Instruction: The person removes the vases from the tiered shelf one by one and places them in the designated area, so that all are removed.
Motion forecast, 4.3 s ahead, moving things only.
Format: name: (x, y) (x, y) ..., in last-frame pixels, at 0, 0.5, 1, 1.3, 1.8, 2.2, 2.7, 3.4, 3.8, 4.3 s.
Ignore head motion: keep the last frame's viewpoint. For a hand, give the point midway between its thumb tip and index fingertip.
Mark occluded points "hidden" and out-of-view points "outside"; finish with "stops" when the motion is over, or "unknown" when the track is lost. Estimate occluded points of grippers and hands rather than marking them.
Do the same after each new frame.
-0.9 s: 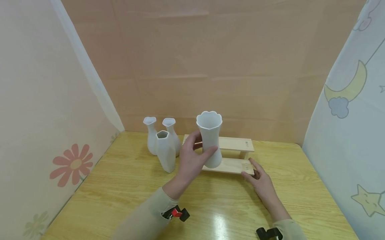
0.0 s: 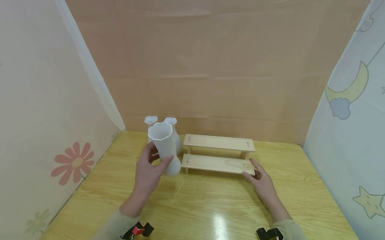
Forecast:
white vase with wide scalloped rim: (166, 150) (149, 153) (143, 151) (142, 149) (145, 147) stops
left hand: (168, 150) (151, 153) (143, 151) (143, 148) (145, 147) stops

